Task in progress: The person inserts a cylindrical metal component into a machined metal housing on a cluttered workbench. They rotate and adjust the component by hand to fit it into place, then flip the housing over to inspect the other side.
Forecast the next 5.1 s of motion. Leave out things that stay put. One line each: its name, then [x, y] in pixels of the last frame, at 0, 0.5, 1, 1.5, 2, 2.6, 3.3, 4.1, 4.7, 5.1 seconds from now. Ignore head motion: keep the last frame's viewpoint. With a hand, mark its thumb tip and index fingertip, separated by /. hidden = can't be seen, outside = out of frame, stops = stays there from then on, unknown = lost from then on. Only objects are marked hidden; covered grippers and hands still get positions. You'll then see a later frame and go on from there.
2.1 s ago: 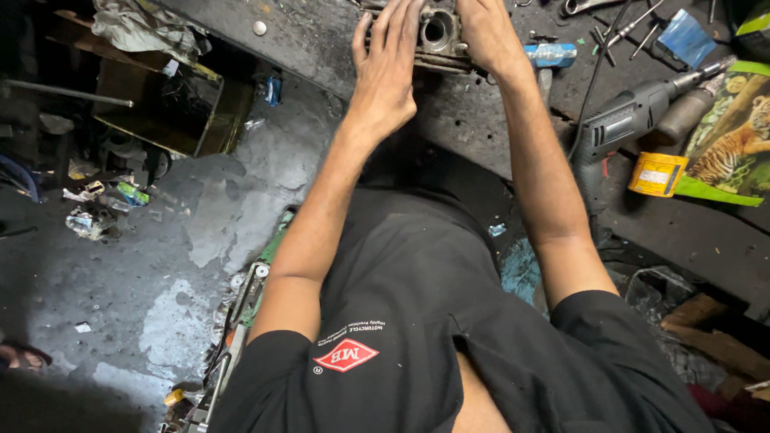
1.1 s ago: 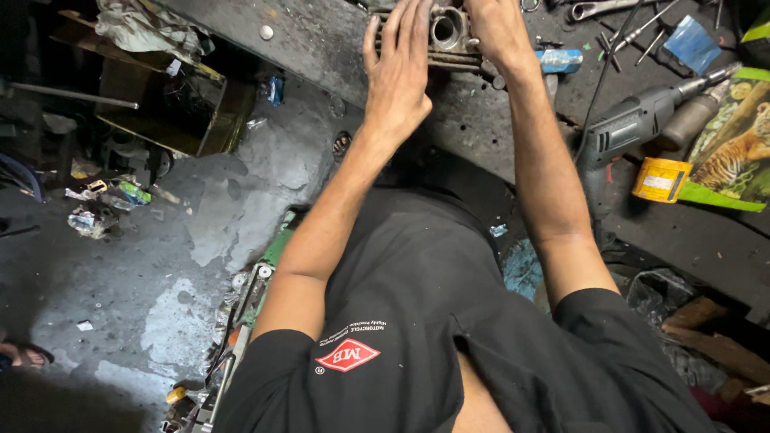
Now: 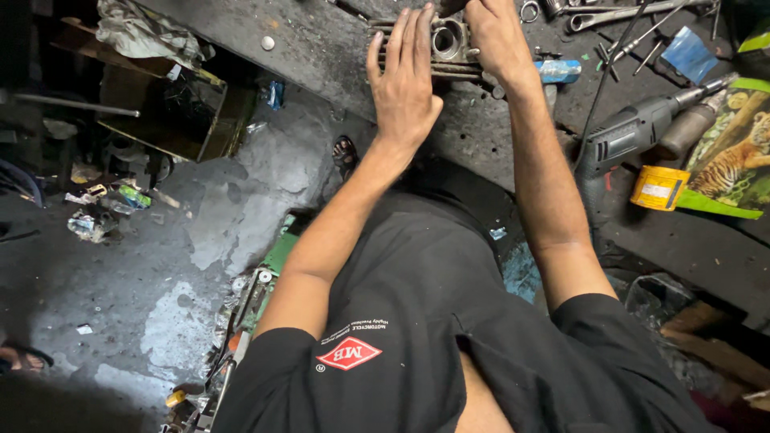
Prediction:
finned metal cylinder head: [438, 45] [442, 46] [447, 49] [442, 50] [440, 52] [445, 52] [440, 53] [447, 57] stops
small dark cylindrical component: [455, 7] [459, 7] [463, 11] [456, 12] [456, 14] [465, 11] [456, 13] [467, 17] stops
left hand: [416, 82]/[423, 7] [422, 96]/[430, 9] [433, 104]/[436, 15] [422, 97]/[431, 16] [416, 92]/[428, 17] [437, 107]/[435, 19] [425, 92]/[429, 16] [425, 100]/[439, 22] stops
right hand: [469, 1]/[461, 4] [473, 8]/[467, 16] [482, 19]/[479, 13] [476, 22]/[470, 13] [476, 17]/[467, 11] [480, 16]/[468, 9] [476, 18]/[465, 5] [484, 25]/[471, 14] stops

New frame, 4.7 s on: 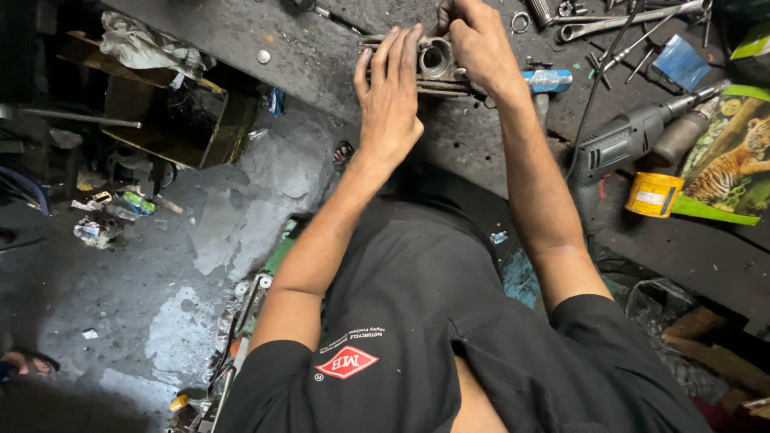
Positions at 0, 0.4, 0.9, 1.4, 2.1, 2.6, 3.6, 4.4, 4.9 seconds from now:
finned metal cylinder head: [426, 63] [425, 64] [422, 61] [424, 61] [424, 58] [419, 64] [418, 66] [428, 67] [412, 72]
left hand: [405, 107]/[413, 30] [403, 107]/[412, 29] [402, 100]/[408, 29] [405, 106]/[411, 28] [407, 103]/[408, 28] [405, 101]/[410, 29] [404, 103]/[405, 30] [406, 111]/[415, 31] [406, 107]/[376, 48]
right hand: [460, 26]/[447, 19] [459, 28]/[446, 21] [456, 24]/[447, 17] [456, 24]/[442, 19] [452, 17]/[446, 15] [454, 28]/[442, 20] [452, 28]/[439, 19] [460, 28]/[447, 21] [403, 32]/[402, 29]

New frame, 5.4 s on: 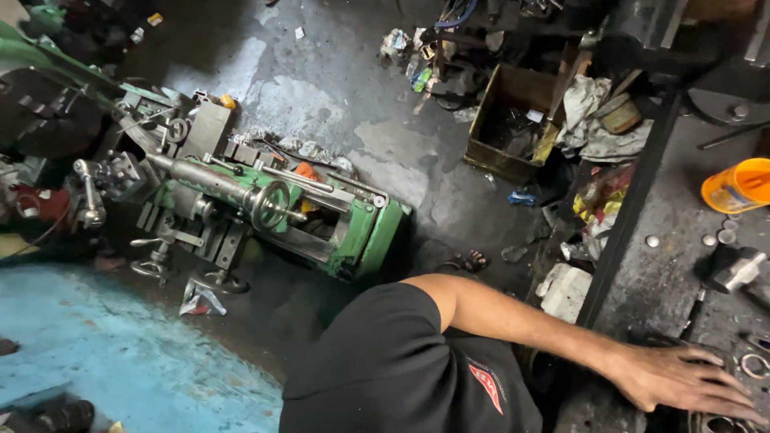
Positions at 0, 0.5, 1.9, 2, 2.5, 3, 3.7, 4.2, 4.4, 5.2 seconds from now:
finned metal cylinder head: [710, 409] [716, 418] [750, 427] [757, 430] [766, 389] [768, 397] [764, 401] stops
left hand: [651, 404]/[758, 413] [659, 422]/[767, 421] [659, 415]/outside [671, 406]/outside [709, 376]/outside [698, 369]/outside [700, 378]/outside [704, 386]/outside [699, 377]/outside [704, 382]/outside
right hand: [733, 412]/[735, 407] [760, 427]/[768, 420] outside outside outside outside outside outside outside outside

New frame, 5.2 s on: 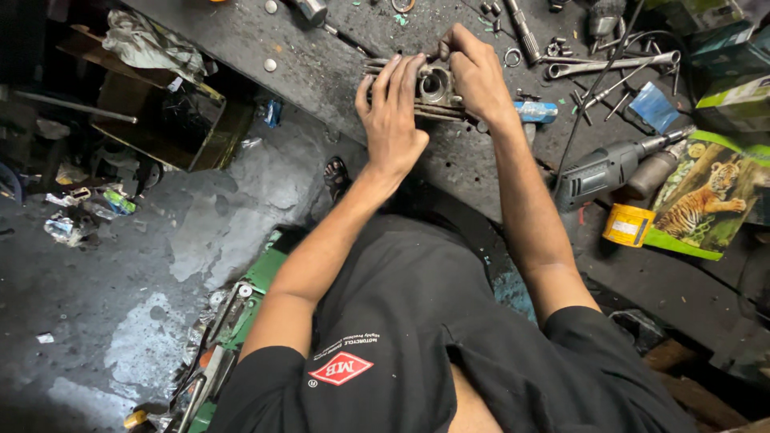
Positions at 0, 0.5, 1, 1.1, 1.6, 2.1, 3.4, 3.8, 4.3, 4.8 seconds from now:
finned metal cylinder head: [423, 89] [409, 105] [393, 138] [394, 140] [394, 136] [421, 171] [430, 155] [445, 154] [442, 145] [457, 167]
left hand: [410, 122]/[417, 56] [414, 140]/[354, 87] [385, 172]/[381, 159] [387, 174]/[378, 157] [385, 164]/[382, 166] [369, 177]/[352, 154] [386, 143]/[371, 118] [388, 168]/[379, 123] [403, 154]/[382, 125] [401, 74]/[405, 58]
right hand: [459, 55]/[449, 50] [459, 78]/[458, 69] [412, 178]/[403, 151] [408, 176]/[404, 152] [574, 69]/[583, 47] [490, 120]/[486, 117] [459, 206]/[459, 194] [455, 199]/[456, 192] [460, 181]/[480, 159] [461, 210]/[459, 197]

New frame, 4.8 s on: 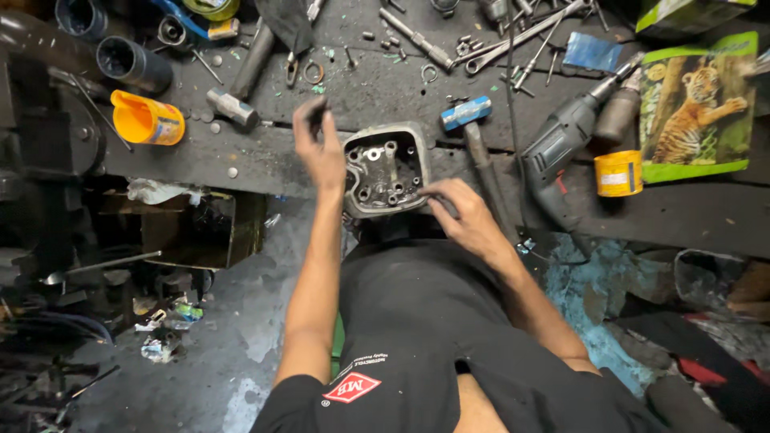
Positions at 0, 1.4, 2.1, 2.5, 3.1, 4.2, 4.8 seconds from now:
finned metal cylinder head: [384, 171] [331, 193] [310, 188] [251, 197] [251, 197] [251, 197] [275, 202]
dark grey rag: [286, 22] [286, 22] [186, 48] [316, 165] [288, 168] [117, 81] [117, 81]
left hand: [327, 113]/[323, 100] [320, 182]/[334, 164] [215, 68]/[195, 64] [352, 218]/[315, 152] [275, 181]/[275, 161] [254, 132]/[220, 92] [324, 162]/[326, 151]
right hand: [431, 204]/[424, 193] [371, 142]/[371, 136] [376, 141]/[380, 135] [344, 115]/[323, 91] [326, 135]/[299, 125] [391, 155]/[376, 157] [384, 145]/[374, 145]

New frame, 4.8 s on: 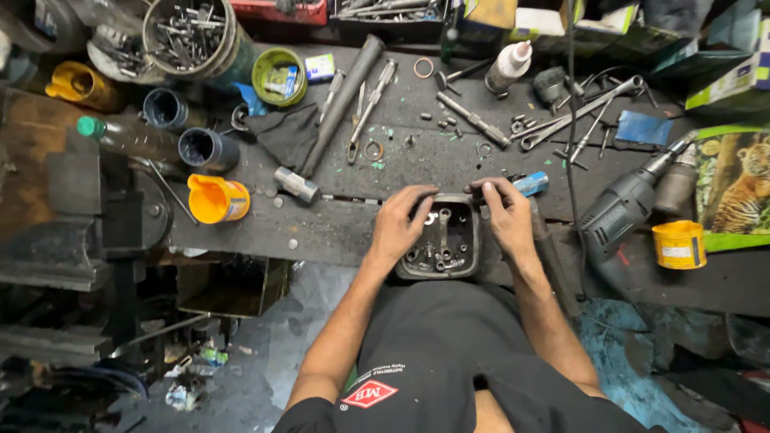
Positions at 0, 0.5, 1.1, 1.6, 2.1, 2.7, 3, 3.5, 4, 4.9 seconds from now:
finned metal cylinder head: [438, 238] [438, 238] [420, 225] [421, 223] [431, 220] [466, 222] [452, 224] [457, 219] [466, 212] [461, 194]
green, white and blue cardboard box: [733, 78] [733, 78] [733, 78] [733, 78] [733, 78] [733, 78] [733, 78] [733, 78] [766, 18] [724, 6]
left hand: [430, 201]/[432, 190] [417, 182]/[422, 173] [397, 170]/[403, 165] [397, 171]/[403, 164] [397, 167]/[402, 160] [378, 166]/[383, 159] [391, 170]/[395, 164] [397, 172]/[400, 165] [402, 166]/[405, 161] [391, 152]/[393, 147]
right hand: [487, 186]/[475, 185] [452, 223]/[445, 214] [436, 239]/[416, 213] [437, 234]/[420, 207] [438, 237]/[419, 213] [466, 211]/[455, 203] [462, 204]/[457, 173] [745, 32]/outside [732, 63]/outside [695, 37]/[691, 30]

